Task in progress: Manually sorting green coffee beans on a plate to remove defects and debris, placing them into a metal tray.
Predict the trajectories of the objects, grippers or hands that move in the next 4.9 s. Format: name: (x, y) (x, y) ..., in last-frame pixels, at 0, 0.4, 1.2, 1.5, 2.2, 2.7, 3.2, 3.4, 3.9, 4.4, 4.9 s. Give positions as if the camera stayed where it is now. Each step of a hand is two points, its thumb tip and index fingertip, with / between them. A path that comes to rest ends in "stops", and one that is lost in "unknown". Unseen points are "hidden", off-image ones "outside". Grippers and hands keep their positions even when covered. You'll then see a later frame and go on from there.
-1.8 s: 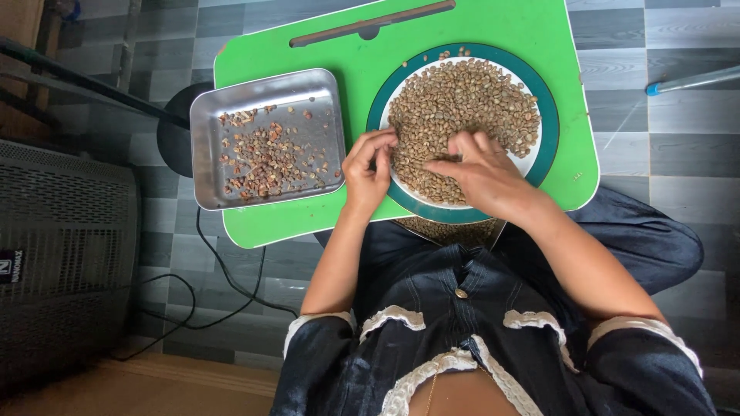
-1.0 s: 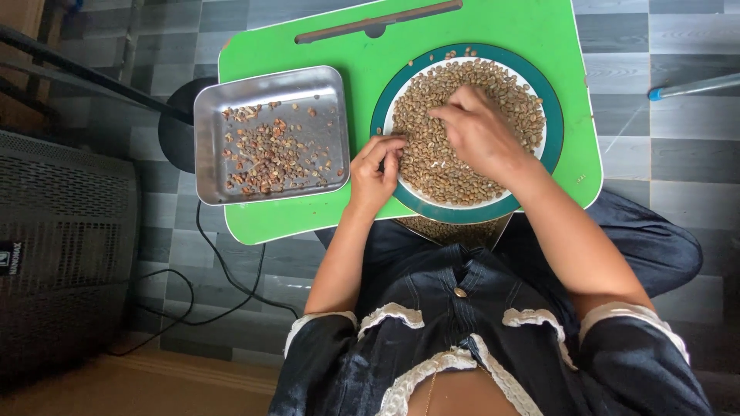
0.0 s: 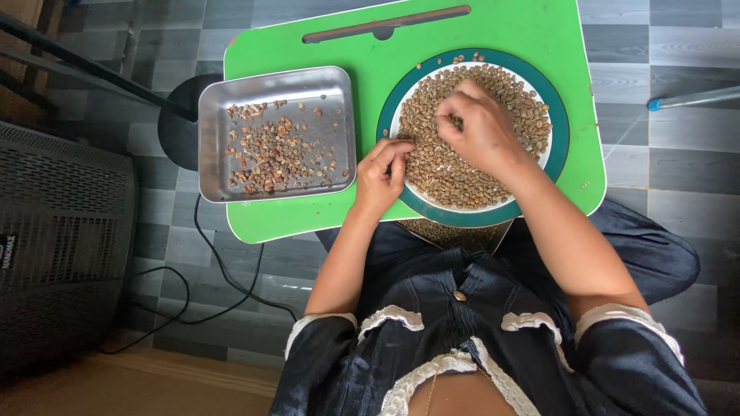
left hand: (402, 150)/(418, 148) (397, 155)/(403, 152) (400, 151)/(416, 151) stops
right hand: (448, 117)/(446, 121) (351, 152)/(354, 146) (524, 142)/(516, 122) (533, 133)/(515, 120) (530, 119)/(515, 116) (493, 125)/(500, 127) (514, 111)/(507, 102) (496, 113)/(476, 107) (477, 92)/(459, 86) (465, 102)/(458, 99) (469, 106)/(469, 103)

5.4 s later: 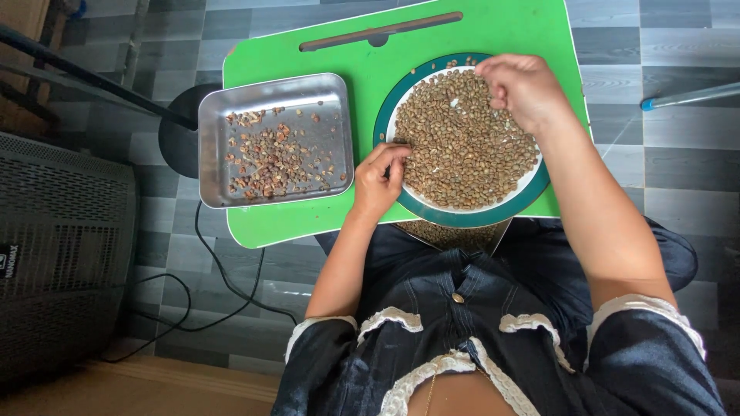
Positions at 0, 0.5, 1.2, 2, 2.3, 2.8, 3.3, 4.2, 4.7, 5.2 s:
right hand: (491, 79)/(480, 70) (503, 108)/(491, 98) (463, 115)/(444, 91) (482, 173)/(454, 165) (515, 158)/(494, 145) (547, 152)/(535, 133) (513, 169)/(482, 149) (498, 129)/(484, 130) (492, 131)/(485, 133) (475, 130)/(477, 131)

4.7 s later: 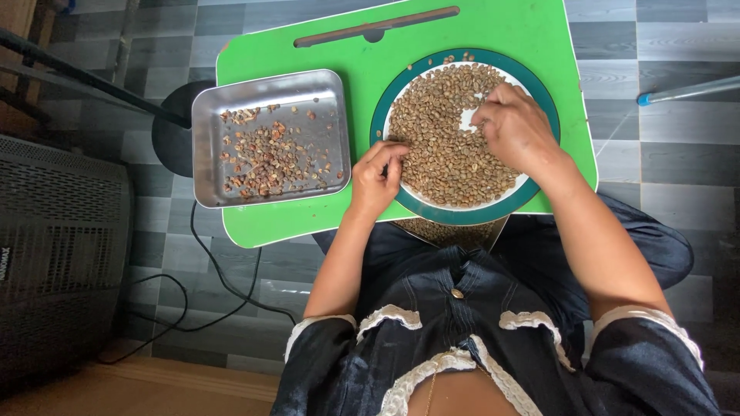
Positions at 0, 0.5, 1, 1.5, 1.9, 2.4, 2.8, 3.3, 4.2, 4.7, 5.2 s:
right hand: (488, 125)/(480, 127) (471, 124)/(473, 125) (471, 106)/(473, 109) (485, 113)/(480, 109) (482, 106)/(478, 107) (484, 103)/(481, 105) (488, 108)/(493, 108) (400, 121)/(400, 120) (460, 108)/(423, 102) (494, 148)/(472, 146) (490, 106)/(454, 104)

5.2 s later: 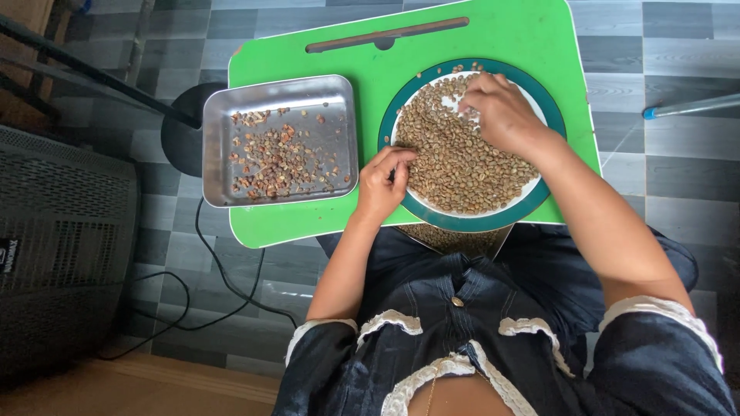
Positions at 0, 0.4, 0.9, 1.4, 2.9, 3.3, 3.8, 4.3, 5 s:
left hand: (403, 165)/(415, 157) (403, 165)/(415, 156) (403, 166)/(415, 157) (404, 166)/(415, 156) (401, 173)/(407, 170) (403, 178)/(403, 174) (390, 157)/(396, 140) (392, 158)/(392, 130) (403, 168)/(417, 155)
right hand: (500, 114)/(463, 111) (500, 121)/(477, 118) (481, 115)/(482, 117) (491, 118)/(491, 123) (332, 167)/(333, 170) (381, 158)/(368, 150) (504, 100)/(486, 82) (423, 127)/(402, 127) (432, 121)/(423, 129)

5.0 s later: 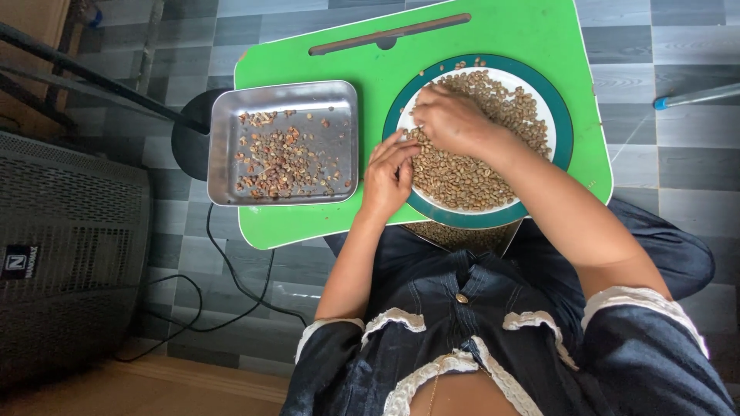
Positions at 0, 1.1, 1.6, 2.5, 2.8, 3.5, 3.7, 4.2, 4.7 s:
left hand: (405, 165)/(419, 152) (440, 178)/(435, 152) (439, 177)/(435, 152) (437, 177)/(433, 154) (436, 176)/(434, 154) (436, 176)/(432, 154) (435, 177)/(433, 154) (391, 168)/(391, 155) (365, 179)/(368, 181)
right hand: (434, 118)/(425, 125) (491, 108)/(477, 106) (466, 115)/(450, 123) (467, 114)/(445, 119) (453, 110)/(446, 116) (446, 108)/(451, 109) (437, 117)/(441, 113) (354, 146)/(349, 144) (479, 144)/(470, 139)

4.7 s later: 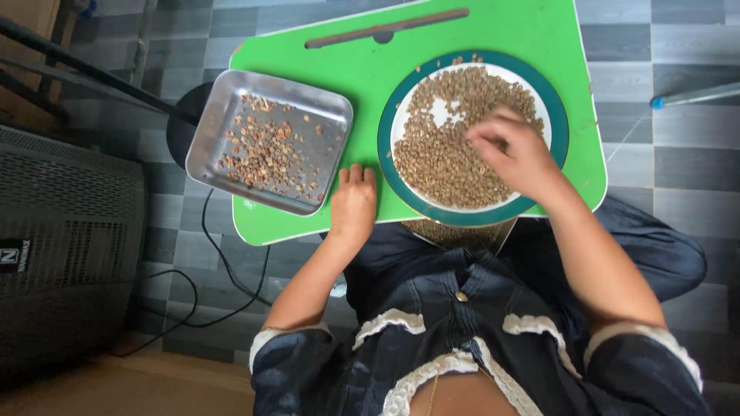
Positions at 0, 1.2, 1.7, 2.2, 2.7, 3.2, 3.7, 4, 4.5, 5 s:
rectangular metal tray: (269, 142) (292, 132) stops
left hand: (363, 177)/(366, 179) (382, 164)/(383, 142) (444, 75)/(423, 46) (437, 127)/(440, 100) (442, 159)/(437, 106) (434, 142)/(455, 120) (409, 179)/(420, 171) (401, 174)/(408, 162) (439, 180)/(413, 133) (466, 138)/(474, 97)
right hand: (477, 142)/(468, 136) (536, 189)/(533, 178) (476, 69)/(468, 38) (495, 126)/(474, 106) (495, 155)/(490, 102) (487, 134)/(473, 113) (544, 172)/(537, 147) (501, 165)/(483, 133) (533, 190)/(532, 149) (476, 137)/(479, 88)

